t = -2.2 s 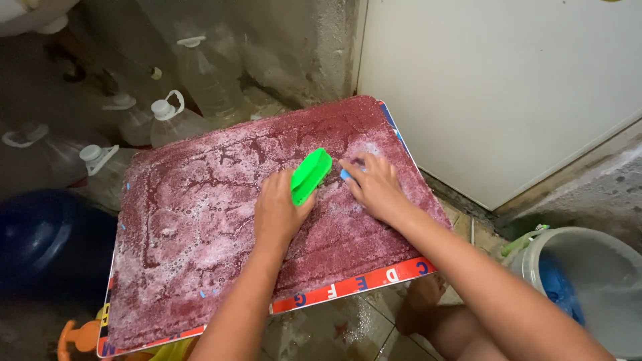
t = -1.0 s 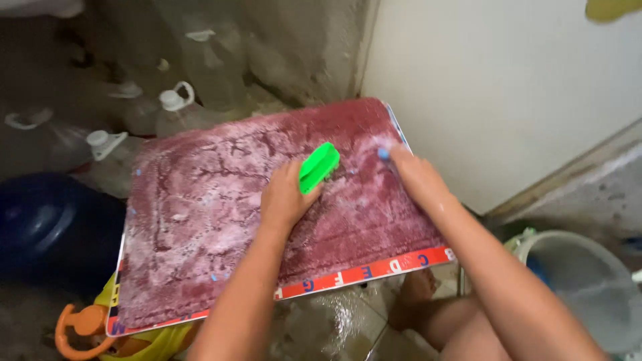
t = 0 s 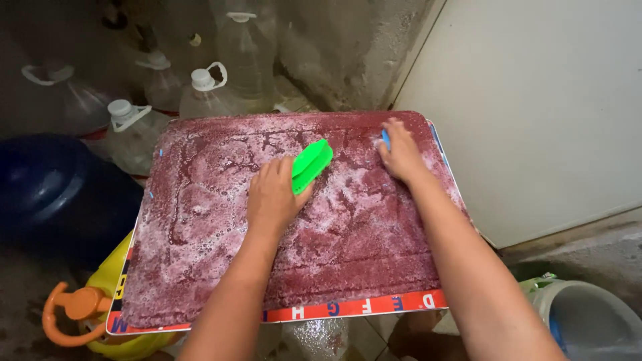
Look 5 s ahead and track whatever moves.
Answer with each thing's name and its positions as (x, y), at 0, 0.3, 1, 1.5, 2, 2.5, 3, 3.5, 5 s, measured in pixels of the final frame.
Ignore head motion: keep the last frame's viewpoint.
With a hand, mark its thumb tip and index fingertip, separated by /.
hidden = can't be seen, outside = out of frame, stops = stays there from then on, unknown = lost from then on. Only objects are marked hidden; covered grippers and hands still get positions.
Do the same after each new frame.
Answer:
green scrub brush: (311, 166) (311, 165) (310, 168) (310, 167) (312, 165) (313, 164) (311, 167) (312, 163) (240, 166)
small blue soap bar: (386, 138) (367, 164) (366, 137) (335, 137) (394, 109) (403, 118) (380, 135) (404, 128) hidden
left hand: (310, 184)/(292, 163) (310, 184)/(293, 162) (310, 186)/(292, 164) (310, 186)/(292, 162) (312, 182)/(294, 159) (312, 182)/(294, 160) (312, 184)/(294, 163) (312, 182)/(294, 160) (237, 187)/(219, 161)
right hand: (380, 141)/(387, 120) (363, 170)/(356, 153) (357, 150)/(359, 122) (334, 145)/(332, 126) (389, 110)/(396, 108) (413, 125)/(415, 115) (374, 151)/(378, 130) (404, 136)/(400, 123) (306, 163)/(295, 155)

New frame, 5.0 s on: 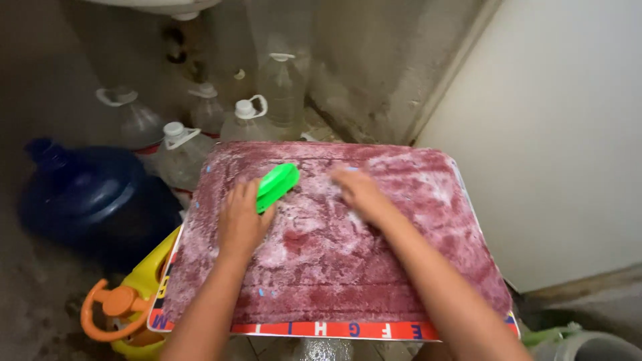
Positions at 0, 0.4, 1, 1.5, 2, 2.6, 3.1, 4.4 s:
green scrub brush: (276, 187) (274, 187) (273, 183) (275, 188) (286, 237) (284, 236) (282, 236) (325, 283)
small blue soap bar: hidden (333, 178) (356, 154) (378, 169) (411, 190) stops
left hand: (272, 205)/(258, 181) (272, 206)/(255, 182) (271, 203)/(255, 180) (273, 208)/(256, 185) (286, 259)/(263, 244) (287, 255)/(263, 244) (283, 257)/(259, 234) (330, 281)/(298, 273)
right hand: (333, 186)/(323, 179) (328, 187)/(328, 162) (347, 154)/(351, 137) (312, 225)/(303, 221) (338, 262)/(324, 257) (356, 284)/(343, 274) (401, 196)/(384, 178) (387, 251)/(385, 241)

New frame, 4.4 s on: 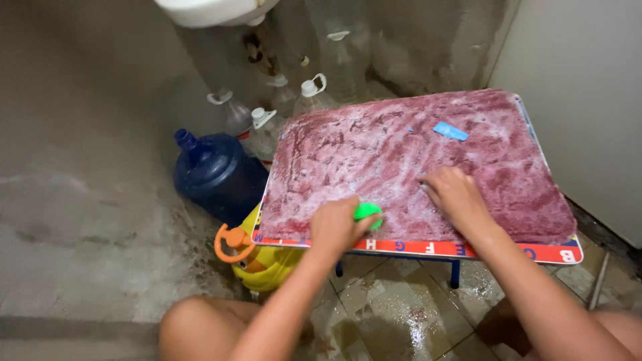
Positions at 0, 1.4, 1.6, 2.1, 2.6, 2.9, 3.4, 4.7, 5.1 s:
green scrub brush: (366, 216) (348, 182) (379, 195) (414, 179) (402, 163) (419, 174) (409, 175) (361, 157) (330, 159)
left hand: (369, 213)/(345, 209) (364, 182)/(341, 183) (378, 192)/(360, 190) (388, 171)/(384, 174) (408, 162)/(385, 166) (425, 172)/(400, 173) (397, 176)/(391, 178) (351, 160)/(346, 164) (331, 157)/(318, 167)
right hand: (423, 189)/(422, 180) (406, 202)/(413, 171) (408, 201)/(412, 170) (444, 189)/(448, 164) (450, 190)/(452, 164) (450, 191)/(452, 164) (452, 189)/(450, 167) (431, 214)/(430, 179) (427, 209)/(429, 175)

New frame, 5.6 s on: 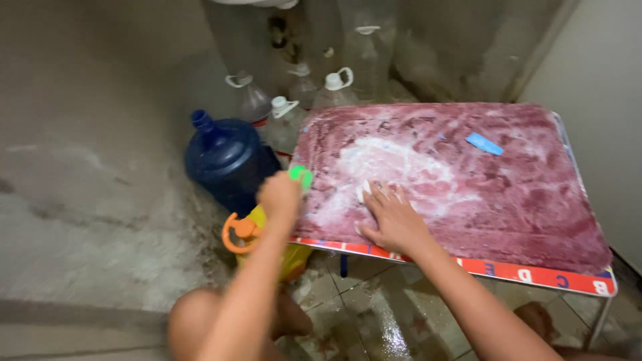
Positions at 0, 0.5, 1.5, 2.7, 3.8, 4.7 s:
green scrub brush: (299, 179) (336, 205) (312, 190) (340, 156) (342, 152) (312, 125)
left hand: (299, 174)/(287, 185) (327, 207)/(319, 212) (306, 191)/(302, 195) (333, 158)/(327, 160) (341, 165)/(337, 142) (322, 137)/(309, 122)
right hand: (358, 227)/(365, 191) (359, 210)/(356, 196) (370, 206)/(375, 182) (360, 188)/(375, 162) (360, 188)/(383, 157) (364, 189)/(387, 156)

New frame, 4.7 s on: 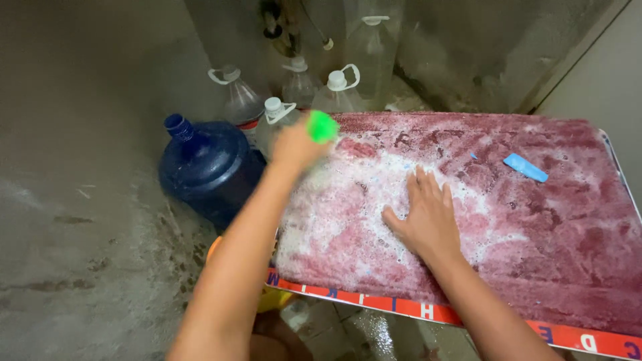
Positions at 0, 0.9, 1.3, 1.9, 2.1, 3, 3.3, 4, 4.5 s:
green scrub brush: (321, 128) (329, 121) (323, 113) (375, 119) (396, 127) (353, 145) (374, 148) (333, 147) (384, 159)
left hand: (333, 144)/(317, 125) (341, 124)/(325, 129) (330, 128)/(320, 121) (374, 134)/(366, 125) (389, 137)/(378, 125) (366, 144)/(343, 143) (386, 162)/(362, 156) (340, 150)/(324, 142) (386, 161)/(376, 163)
right hand: (387, 211)/(414, 172) (386, 212)/(415, 174) (386, 213)/(415, 175) (384, 215)/(414, 178) (387, 212)/(410, 179) (423, 262)/(459, 197) stops

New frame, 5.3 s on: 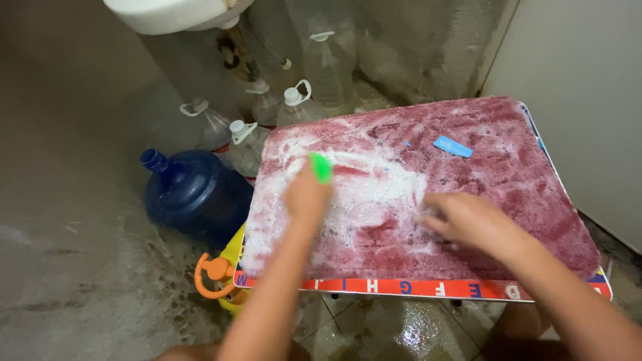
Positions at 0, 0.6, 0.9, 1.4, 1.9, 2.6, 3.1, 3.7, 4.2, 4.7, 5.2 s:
green scrub brush: (320, 168) (379, 203) (274, 167) (289, 150) (288, 163) (428, 177) (417, 149) (385, 138) (399, 167) (433, 222) (464, 247)
left hand: (330, 167)/(311, 158) (378, 217)/(361, 180) (292, 168)/(274, 157) (302, 157)/(280, 139) (301, 165)/(276, 152) (426, 196)/(420, 159) (419, 171)/(418, 135) (396, 146)/(383, 133) (412, 171)/(393, 174) (439, 250)/(416, 219) (462, 263)/(449, 221)
right hand: (419, 226)/(424, 213) (414, 249)/(430, 196) (414, 252)/(431, 196) (413, 253)/(431, 198) (412, 251)/(430, 196) (427, 250)/(451, 195) (429, 251)/(460, 199) (458, 211)/(481, 210) (484, 231)/(485, 195) (481, 271)/(474, 209) (497, 270)/(475, 214)

